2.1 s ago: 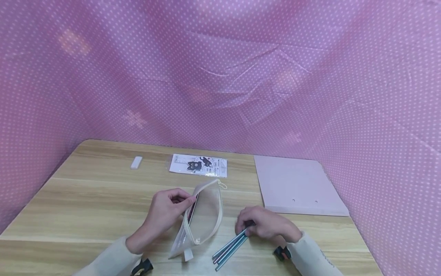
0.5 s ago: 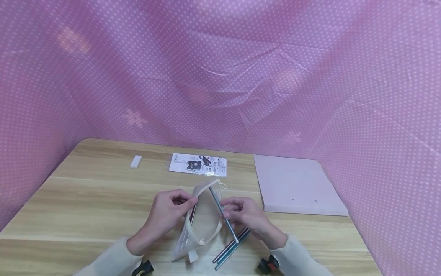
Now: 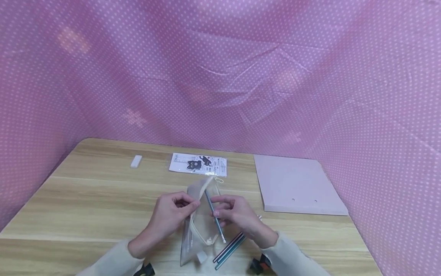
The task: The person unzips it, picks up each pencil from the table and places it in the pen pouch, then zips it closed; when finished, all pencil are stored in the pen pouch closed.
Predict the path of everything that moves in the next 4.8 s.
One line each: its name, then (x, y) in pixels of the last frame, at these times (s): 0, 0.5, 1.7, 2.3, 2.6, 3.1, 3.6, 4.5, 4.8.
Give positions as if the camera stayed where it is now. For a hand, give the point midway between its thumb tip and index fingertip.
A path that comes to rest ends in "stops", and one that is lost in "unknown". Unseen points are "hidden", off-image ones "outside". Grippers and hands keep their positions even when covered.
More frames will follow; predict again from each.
left hand: (195, 204) (197, 205) (192, 199) stops
right hand: (208, 206) (202, 205) (212, 203) (238, 196) (240, 209) (241, 231) (244, 233) (244, 234) (241, 232)

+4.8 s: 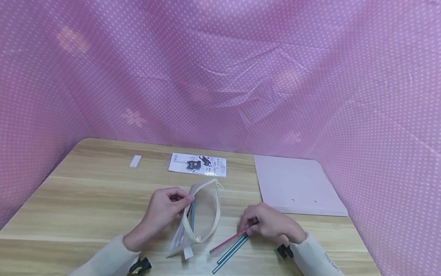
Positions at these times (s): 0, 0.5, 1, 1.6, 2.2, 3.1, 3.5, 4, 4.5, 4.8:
red striped pencil: (233, 238) (228, 217) (227, 215) (211, 214) (207, 215) (199, 216) stops
right hand: (241, 232) (237, 226) (224, 215) (207, 209) (202, 211) (211, 207) (225, 199) (241, 204) (243, 231) (248, 233)

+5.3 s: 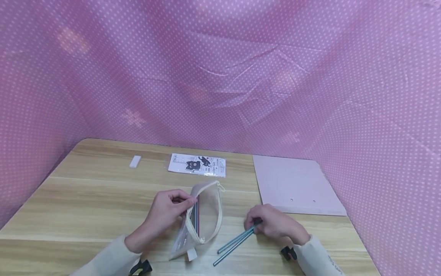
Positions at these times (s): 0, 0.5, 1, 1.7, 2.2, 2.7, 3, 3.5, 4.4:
teal striped pencil: (238, 238) (235, 219) (230, 220) (217, 215) (205, 217) (200, 221) (198, 216) hidden hidden
right hand: (248, 230) (244, 227) (229, 224) (214, 213) (201, 211) (199, 217) (202, 214) (213, 206) (242, 227)

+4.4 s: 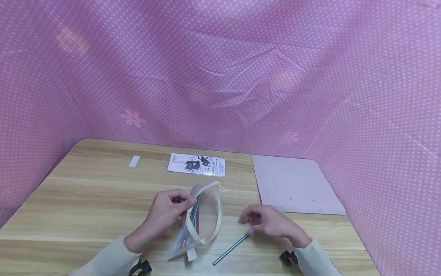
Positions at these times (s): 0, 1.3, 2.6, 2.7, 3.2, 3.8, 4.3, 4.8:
teal striped pencil: (236, 245) (237, 241) (226, 219) (225, 218) (215, 218) (206, 221) (200, 220) (199, 221)
left hand: (192, 200) (192, 202) (194, 202) (194, 202) (196, 205) (199, 208) stops
right hand: (241, 226) (250, 239) (227, 224) (224, 223) (213, 218) (201, 219) (199, 223) (202, 211)

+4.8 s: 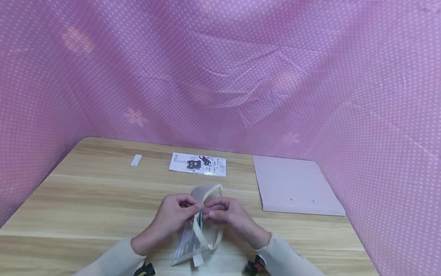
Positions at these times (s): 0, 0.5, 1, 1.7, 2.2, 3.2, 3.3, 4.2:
translucent mesh zipper pen pouch: (198, 225) (199, 224) (199, 224) (197, 226) (197, 227) (201, 223) (199, 221) (191, 206)
left hand: (199, 207) (199, 206) (199, 206) (200, 203) (213, 184) (201, 177) (198, 175) (180, 162)
right hand: (203, 210) (214, 197) (222, 185) (218, 188) (218, 186) (208, 194) (207, 197) (215, 218)

